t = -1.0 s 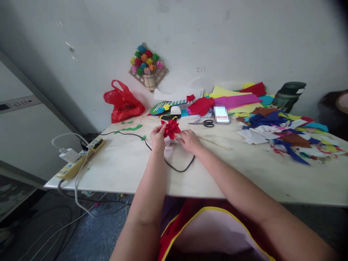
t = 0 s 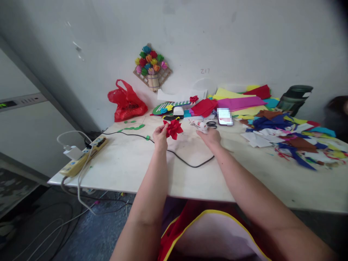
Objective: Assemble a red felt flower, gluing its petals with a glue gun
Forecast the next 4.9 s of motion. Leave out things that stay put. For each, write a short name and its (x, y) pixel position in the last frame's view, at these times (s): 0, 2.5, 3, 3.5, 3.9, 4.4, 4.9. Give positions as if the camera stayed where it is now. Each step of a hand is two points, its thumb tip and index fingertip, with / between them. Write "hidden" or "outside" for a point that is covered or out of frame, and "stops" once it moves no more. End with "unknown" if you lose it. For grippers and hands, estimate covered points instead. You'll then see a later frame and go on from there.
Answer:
white glue gun: (201, 127) hidden hidden hidden (204, 121) (190, 132) (185, 140)

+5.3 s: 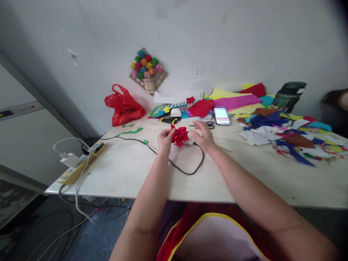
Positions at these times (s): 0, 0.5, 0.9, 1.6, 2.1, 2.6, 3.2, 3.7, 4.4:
red felt flower: (180, 136) (184, 139) (185, 139) (186, 140) (186, 140) (186, 140) (186, 139) (185, 137) (183, 135)
left hand: (176, 128)/(173, 131) (185, 132)/(181, 134) (185, 132)/(182, 135) (183, 134)/(183, 134) (184, 136)/(183, 134) (184, 135)/(183, 134) (184, 135)/(183, 134) (181, 134)/(179, 131) (177, 135)/(177, 128)
right hand: (192, 131)/(192, 124) (188, 135)/(186, 133) (188, 136)/(186, 135) (189, 135)/(187, 135) (189, 135)/(188, 135) (189, 135)/(188, 136) (189, 135)/(188, 135) (191, 131)/(190, 124) (191, 133)/(192, 133)

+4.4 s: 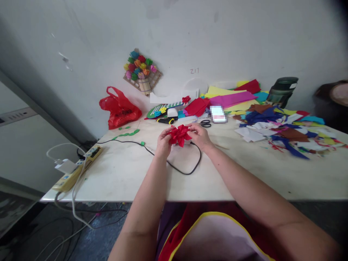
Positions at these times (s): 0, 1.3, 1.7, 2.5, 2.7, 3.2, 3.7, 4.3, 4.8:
red felt flower: (180, 135) (185, 142) (184, 142) (179, 138) (179, 138) (180, 138) (180, 137) (179, 138) (176, 136)
left hand: (173, 135)/(173, 128) (186, 141)/(182, 137) (185, 139)/(181, 139) (178, 136)/(178, 135) (178, 137)/(179, 135) (179, 136)/(178, 134) (178, 137)/(178, 133) (180, 137)/(178, 135) (174, 133)/(172, 133)
right hand: (188, 132)/(188, 133) (188, 134)/(188, 135) (186, 134)/(185, 132) (181, 134)/(181, 135) (181, 135)/(181, 136) (182, 133)/(184, 136) (179, 136)/(181, 136) (182, 134)/(184, 136) (203, 116)/(202, 119)

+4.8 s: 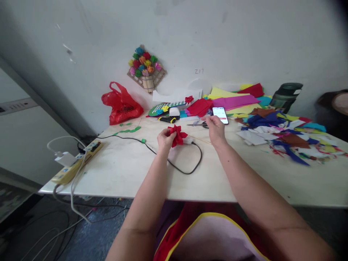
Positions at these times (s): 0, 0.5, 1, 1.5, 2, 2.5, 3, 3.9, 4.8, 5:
red felt flower: (177, 136) (174, 133) (169, 131) (174, 135) (176, 136) (176, 134) (174, 132) (173, 133) (179, 136) (179, 137)
thin wooden stick: (207, 141) (207, 141) (207, 141) (207, 141) (207, 141) (207, 141) (207, 141) (207, 141) (207, 139) (207, 129)
left hand: (176, 132)/(174, 132) (172, 129)/(170, 130) (166, 126)/(164, 128) (172, 129)/(170, 131) (174, 129)/(172, 132) (173, 128)/(170, 130) (172, 127)/(169, 129) (171, 128)/(169, 130) (178, 131)/(173, 132) (179, 131)/(176, 131)
right hand: (206, 117)/(205, 119) (222, 114)/(220, 119) (204, 122)/(203, 127) (201, 126)/(201, 132) (202, 137)/(202, 136) (200, 129)/(200, 131) (176, 142)/(178, 139) (190, 126)/(190, 130) (204, 140)/(203, 137) (204, 129)/(203, 131)

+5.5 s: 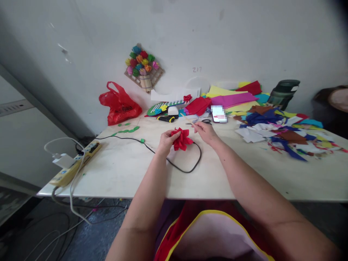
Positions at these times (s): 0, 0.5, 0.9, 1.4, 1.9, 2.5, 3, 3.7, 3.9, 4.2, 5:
thin wooden stick: (204, 131) (201, 133) (195, 135) (192, 137) (192, 137) stops
right hand: (194, 125)/(193, 130) (189, 128)/(189, 134) (188, 131)/(184, 130) (187, 133)/(182, 133) (187, 135)/(181, 133) (186, 135)/(179, 133) (186, 135)/(180, 133) (185, 134)/(182, 135) (185, 134)/(182, 136) stops

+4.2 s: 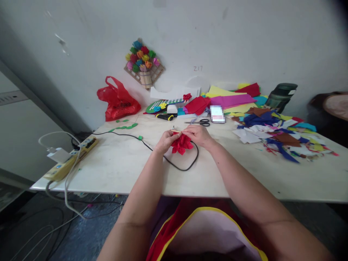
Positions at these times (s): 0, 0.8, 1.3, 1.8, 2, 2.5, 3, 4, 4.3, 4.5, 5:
left hand: (183, 134)/(182, 138) (183, 131)/(178, 139) (183, 133)/(180, 139) (182, 134)/(181, 136) (182, 135)/(181, 136) (183, 136)/(183, 136) (184, 136)/(183, 137) (181, 134)/(179, 137) (180, 133)/(178, 136) (177, 133)/(176, 134) (175, 136)/(176, 131)
right hand: (183, 132)/(180, 134) (184, 133)/(183, 135) (185, 134)/(183, 136) (185, 134)/(185, 135) (186, 135)/(186, 136) (188, 136)/(189, 138) (186, 133)/(187, 134) (184, 134)/(179, 134) stops

